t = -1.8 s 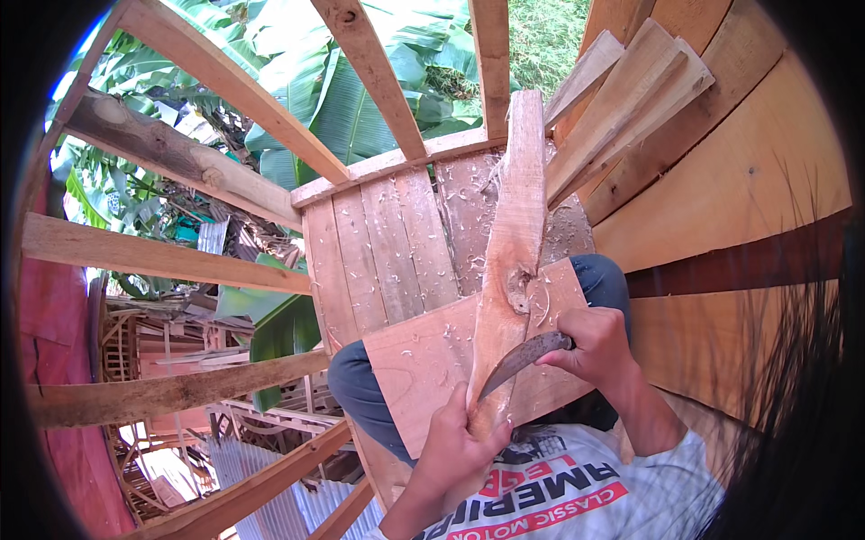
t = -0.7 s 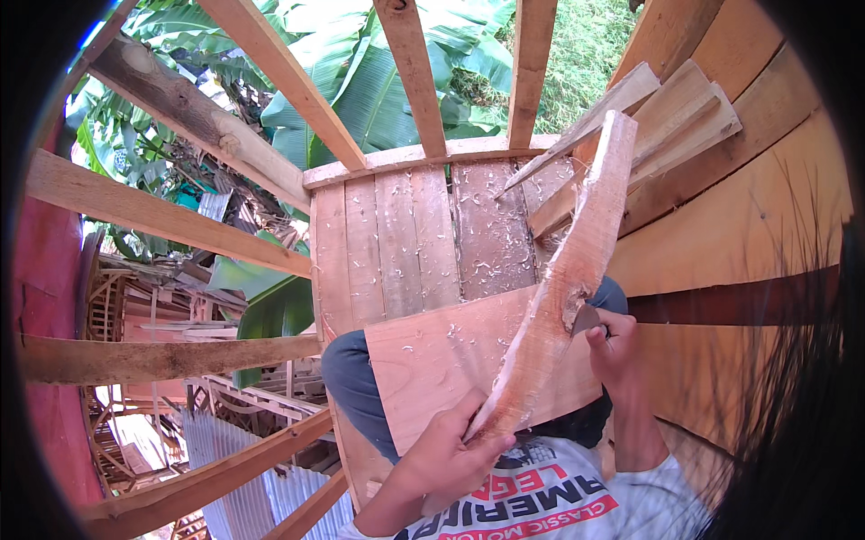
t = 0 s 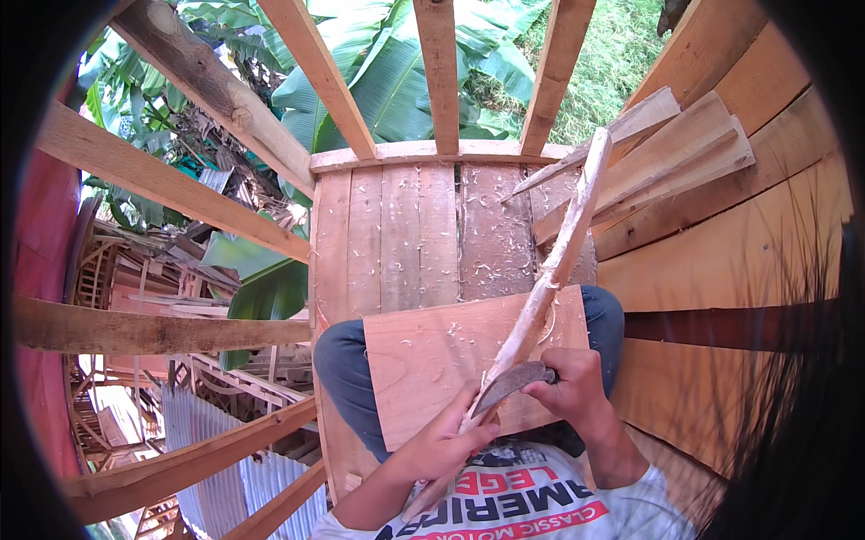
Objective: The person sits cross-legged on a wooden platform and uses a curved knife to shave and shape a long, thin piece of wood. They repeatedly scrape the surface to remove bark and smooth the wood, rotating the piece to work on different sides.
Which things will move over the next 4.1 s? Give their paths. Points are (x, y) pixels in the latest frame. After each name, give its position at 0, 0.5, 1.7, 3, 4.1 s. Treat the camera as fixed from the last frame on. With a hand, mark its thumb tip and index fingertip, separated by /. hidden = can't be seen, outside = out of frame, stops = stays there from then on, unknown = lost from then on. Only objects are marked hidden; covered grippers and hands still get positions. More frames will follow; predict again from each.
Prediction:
long knotted piece of wood: (535, 308) (548, 317) (535, 303) (508, 297) (543, 292)
curved knife: (516, 379) (596, 289) (533, 364) (505, 362) (536, 350)
left hand: (496, 429)/(500, 395) (510, 441)/(506, 415) (505, 431)/(494, 400) (485, 423)/(474, 394) (494, 435)/(485, 413)
right hand: (514, 391)/(549, 375) (589, 298)/(601, 312) (525, 374)/(576, 354) (504, 378)/(542, 365) (531, 365)/(567, 349)

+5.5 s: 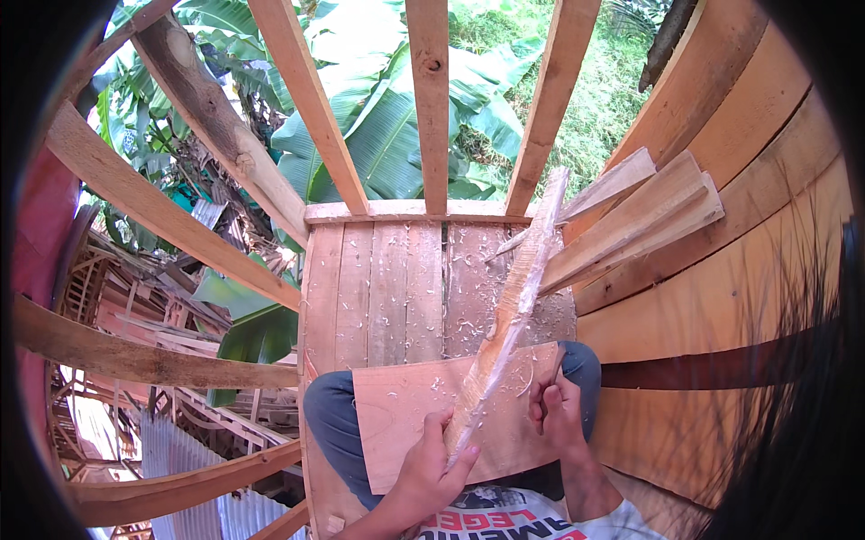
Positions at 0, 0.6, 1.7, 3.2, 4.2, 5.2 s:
long knotted piece of wood: (504, 331) (534, 346) (516, 358) (495, 363) (494, 367) (470, 362)
curved knife: (557, 364) (571, 349) (532, 400) (513, 408) (508, 400) (495, 390)
left hand: (473, 447)/(449, 412) (493, 458)/(461, 413) (474, 471)/(443, 450) (463, 475)/(432, 460) (465, 481)/(435, 465) (426, 479)/(404, 454)
right hand: (550, 387)/(532, 393) (535, 379)/(525, 383) (530, 410)/(568, 401) (513, 418)/(551, 406) (513, 411)/(548, 404) (523, 440)/(510, 437)

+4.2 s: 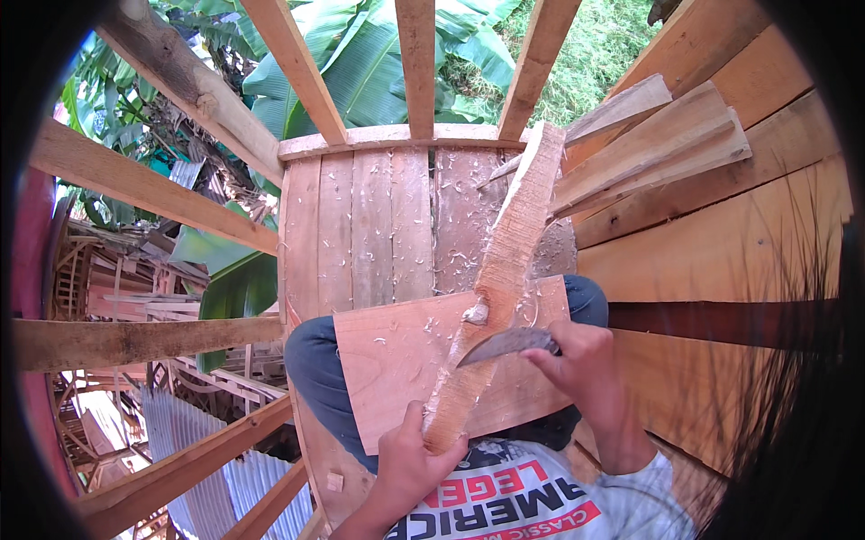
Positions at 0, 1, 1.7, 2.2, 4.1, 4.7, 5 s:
long knotted piece of wood: (493, 304) (465, 299) (466, 295) (445, 293) (442, 288) (448, 287) (441, 291)
curved knife: (511, 342) (496, 331) (499, 325) (514, 335) (439, 354) (476, 302) (457, 342)
left hand: (466, 435)/(432, 418) (423, 435)/(397, 408) (422, 433)/(398, 408) (417, 425)/(399, 389) (418, 417)/(402, 382) stops
right hand: (517, 355)/(555, 346) (529, 389)/(514, 384) (534, 371)/(516, 363) (536, 390)/(523, 377) (469, 366)/(485, 355) (492, 317)/(523, 313) (475, 353)/(507, 345)

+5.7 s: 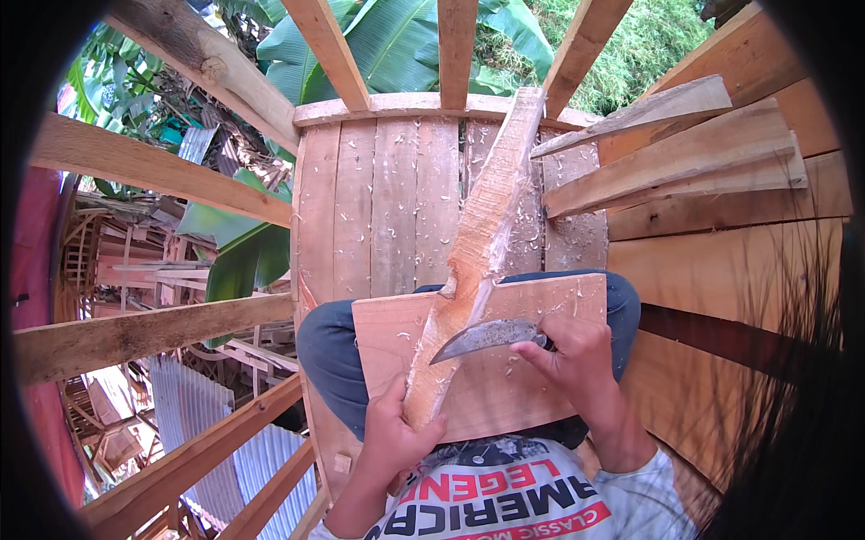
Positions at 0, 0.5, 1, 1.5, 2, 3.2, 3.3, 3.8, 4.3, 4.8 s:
curved knife: (492, 333) (499, 304) (479, 323) (477, 334) (483, 324) (472, 336) (469, 333) (484, 293) (493, 310) (471, 366)
left hand: (444, 415)/(425, 378) (442, 415)/(424, 378) (443, 414)/(426, 379) (443, 414)/(428, 376) (444, 414)/(428, 379) (431, 419)/(424, 373) (429, 418)/(423, 373) (425, 417)/(416, 371) (426, 434)/(422, 391) (451, 429)/(436, 391)
right hand: (510, 348)/(547, 340) (514, 317)/(553, 318) (499, 337)/(536, 333) (500, 344)/(534, 339) (499, 339)/(531, 329) (492, 354)/(523, 346) (492, 349)/(524, 345) (505, 312)/(540, 312) (511, 331)/(547, 334) (502, 377)/(530, 366)

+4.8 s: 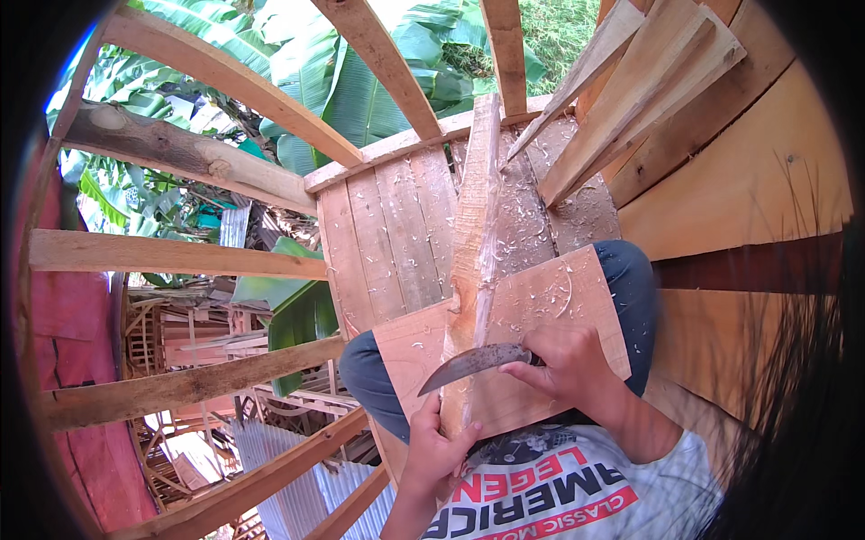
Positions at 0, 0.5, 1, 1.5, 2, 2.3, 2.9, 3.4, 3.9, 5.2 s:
long knotted piece of wood: (470, 290) (498, 286) (508, 296) (519, 298) (500, 310) (508, 320) (515, 324) (515, 329) (491, 322) (502, 309)
curved knife: (477, 359) (544, 337) (536, 343) (558, 303) (539, 371) (534, 388) (543, 378) (582, 292) (526, 362) (528, 328)
left hand: (479, 422)/(463, 390) (499, 419)/(466, 401) (509, 422)/(470, 413) (509, 433)/(483, 422) (496, 451)/(497, 409) (493, 459)/(504, 440) (500, 461)/(508, 447) (499, 460)/(509, 446) (487, 458)/(497, 437) (495, 451)/(505, 430)
right hand: (506, 364)/(537, 350) (540, 358)/(557, 350) (542, 352)/(576, 333) (556, 321)/(585, 315) (538, 386)/(573, 368) (539, 403)/(578, 379) (546, 387)/(593, 359) (578, 307)/(616, 298) (531, 375)/(570, 352) (532, 347)/(572, 328)

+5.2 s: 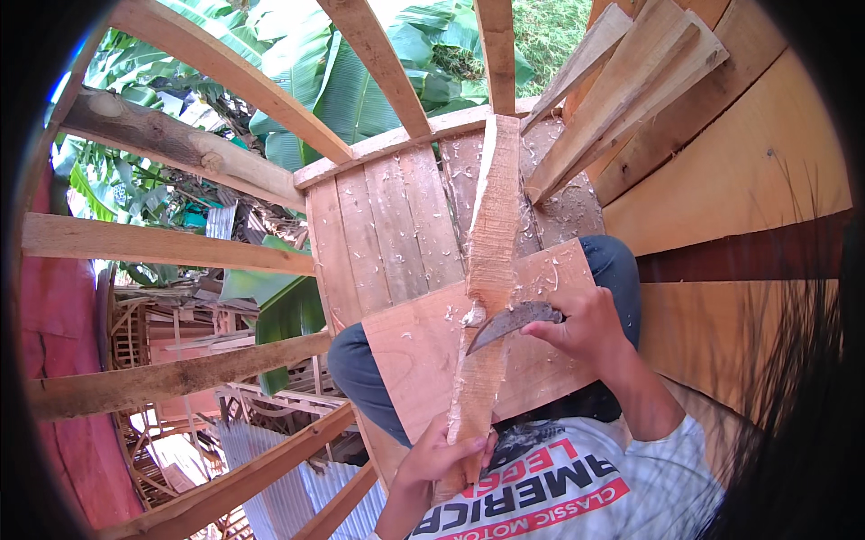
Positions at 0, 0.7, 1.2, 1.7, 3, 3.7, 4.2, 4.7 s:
long knotted piece of wood: (489, 300) (493, 302) (479, 310) (493, 311) (492, 258) (534, 259) (541, 256) (501, 271)
curved knife: (515, 319) (525, 316) (530, 346) (505, 378) (547, 336) (554, 313) (566, 302) (590, 246)
left hand: (486, 440)/(494, 420) (488, 444)/(495, 421) (479, 442)/(489, 423) (485, 443)/(494, 421) (483, 408)/(488, 372) (511, 399)/(502, 365) (516, 403)/(506, 369) (492, 408)/(483, 382)
right hand: (519, 336)/(558, 319) (531, 341)/(563, 324) (537, 357)/(572, 339) (523, 386)/(549, 358) (540, 335)/(554, 339) (562, 278)/(580, 295) (573, 259)/(593, 284) (579, 253)/(595, 269)

